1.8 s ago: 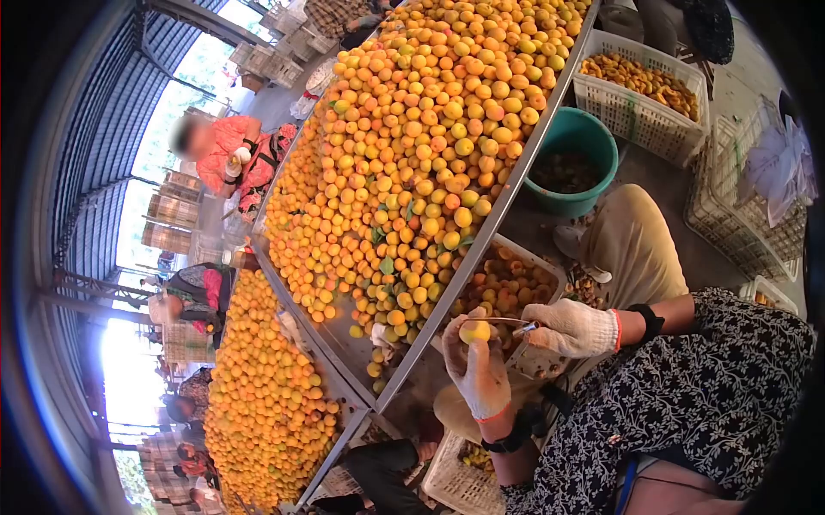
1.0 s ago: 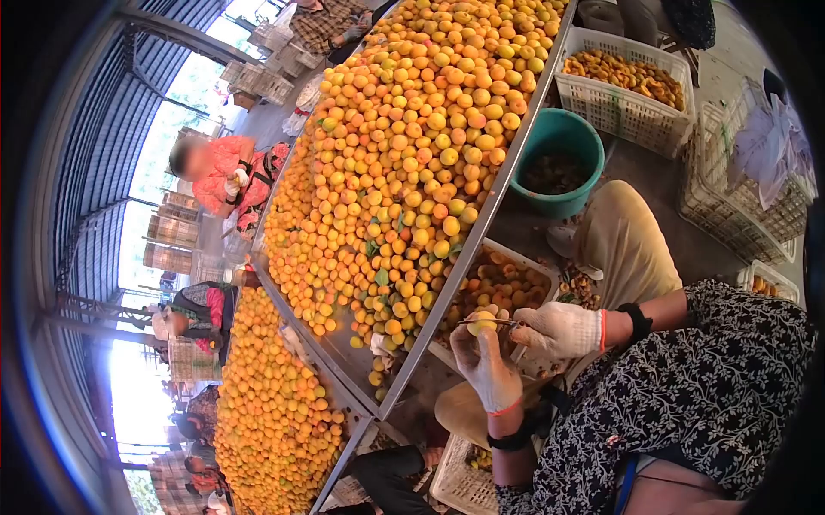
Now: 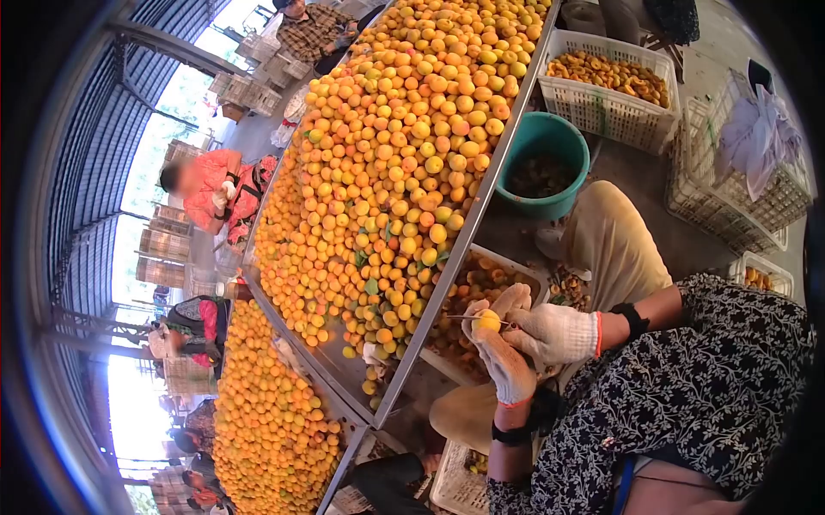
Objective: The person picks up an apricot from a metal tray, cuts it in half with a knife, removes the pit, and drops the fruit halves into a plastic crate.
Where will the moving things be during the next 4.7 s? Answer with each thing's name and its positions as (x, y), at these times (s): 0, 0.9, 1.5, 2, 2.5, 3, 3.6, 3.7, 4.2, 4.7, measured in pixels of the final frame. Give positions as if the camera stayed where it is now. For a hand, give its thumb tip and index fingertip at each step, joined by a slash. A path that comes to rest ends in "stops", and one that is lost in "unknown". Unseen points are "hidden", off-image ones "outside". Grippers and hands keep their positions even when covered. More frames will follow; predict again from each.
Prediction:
curved knife with red handle: (495, 321) (497, 340) (491, 331) (486, 321) (479, 341) (487, 335) (495, 330) (491, 332) (473, 319) (482, 284)
yellow-orange apricot: (486, 322) (490, 343) (488, 338) (482, 329) (473, 343) (484, 345) (486, 331) (485, 329) (476, 339) (464, 351)
left hand: (479, 330)/(489, 299) (502, 366)/(502, 320) (476, 337)/(506, 327) (475, 322)/(498, 310) (484, 340)/(484, 332) (476, 339)/(487, 339) (456, 330)/(490, 315) (453, 331)/(482, 314) (448, 337)/(477, 332) (432, 352)/(466, 338)
right hand: (507, 338)/(511, 338) (513, 343)/(543, 358) (510, 335)/(536, 355) (501, 330)/(518, 350) (495, 347)/(518, 363) (500, 350)/(507, 362) (493, 340)/(513, 342) (488, 334)/(507, 343) (475, 343)/(484, 324) (472, 301)/(469, 304)

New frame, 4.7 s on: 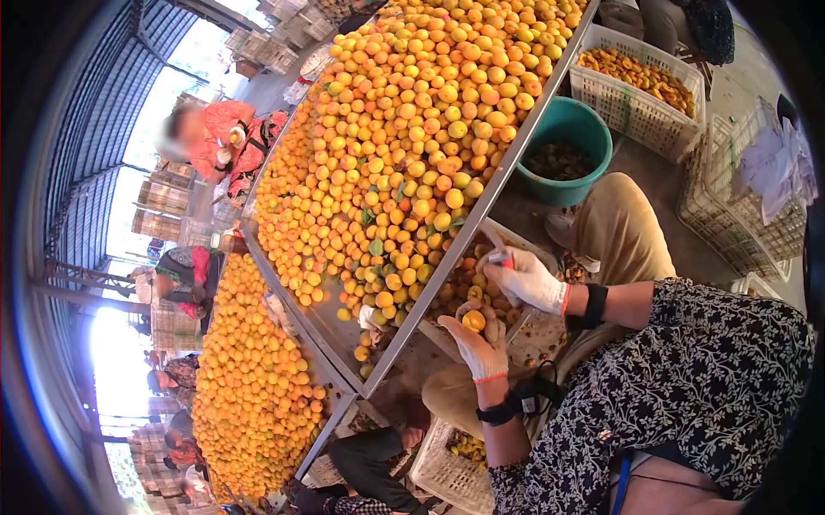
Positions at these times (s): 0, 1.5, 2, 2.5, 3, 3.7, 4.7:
curved knife with red handle: (501, 252) (535, 221) (533, 217) (548, 212) (571, 242) (535, 259) (539, 237)
yellow-orange apricot: (473, 322) hidden hidden hidden hidden hidden (526, 302)
left hand: (440, 319)/(476, 309) (507, 287)/(518, 285) (509, 290)/(525, 284) (512, 285)/(523, 276) (539, 293)/(515, 275) (520, 289)/(522, 279) (502, 295)/(515, 286)
right hand: (489, 269)/(485, 272) (509, 257)/(507, 253) (513, 245)/(509, 243) (523, 231)/(521, 229) (528, 256)/(525, 256) (513, 272)/(509, 270) (517, 241)/(528, 243)

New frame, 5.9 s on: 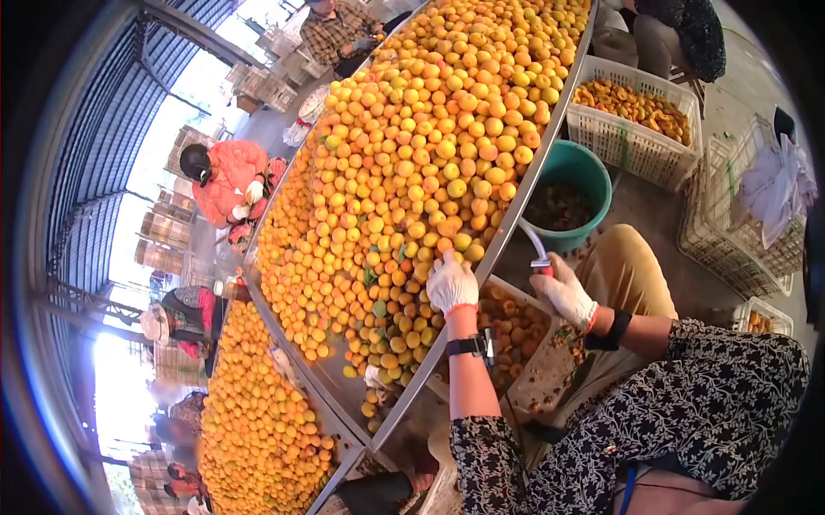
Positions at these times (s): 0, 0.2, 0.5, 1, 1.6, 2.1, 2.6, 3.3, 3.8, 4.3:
curved knife with red handle: (540, 259) (536, 261) (520, 282) (535, 343) (516, 343) (519, 336) (557, 340) (541, 370) (502, 365) (528, 304)
yellow-orange apricot: (452, 259) (454, 266) (492, 316) (501, 343) (498, 342) (516, 337) (547, 350) (508, 351) (490, 352) (491, 380)
left hand: (466, 263)/(450, 253) (467, 265)/(449, 252) (484, 323)/(476, 299) (497, 353)/(488, 328) (492, 346)/(493, 326) (513, 343)/(521, 327) (546, 350)/(553, 322) (523, 347)/(536, 353) (464, 358)/(492, 353) (498, 377)/(460, 363)
right hand: (534, 275)/(537, 270) (533, 274)/(535, 279) (524, 299)/(518, 302) (542, 363)/(543, 354) (526, 358)/(531, 358) (538, 359)/(540, 363) (571, 346)/(574, 370) (540, 372)/(553, 386) (499, 365)/(514, 372) (501, 322)/(514, 342)

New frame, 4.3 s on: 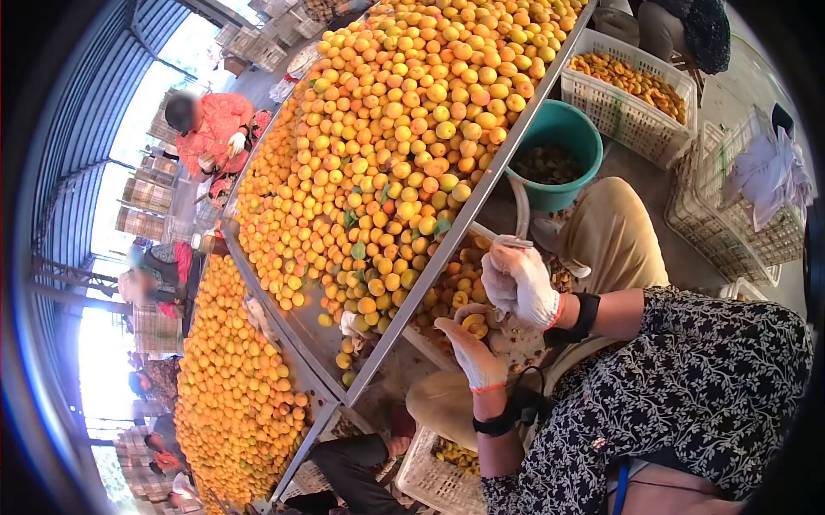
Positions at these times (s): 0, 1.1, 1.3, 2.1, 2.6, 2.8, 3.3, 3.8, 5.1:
curved knife with red handle: (520, 236) (545, 234) (551, 232) (595, 164) (587, 166) (591, 165) (546, 211) (577, 146) (444, 198)
left hand: (482, 323)/(441, 308) (525, 282)/(541, 281) (529, 277)/(533, 287) (433, 324)/(429, 321) (502, 263)/(498, 258) (504, 257)/(500, 258) (539, 230)/(533, 230) (499, 293)/(493, 290) (438, 348)/(418, 352)
right hand: (490, 253)/(503, 277) (526, 246)/(538, 259) (535, 235)/(545, 245) (576, 161)/(585, 173) (571, 166)/(581, 177) (574, 168)/(583, 176) (539, 214)/(540, 222) (566, 146)/(567, 151) (503, 266)/(499, 252)

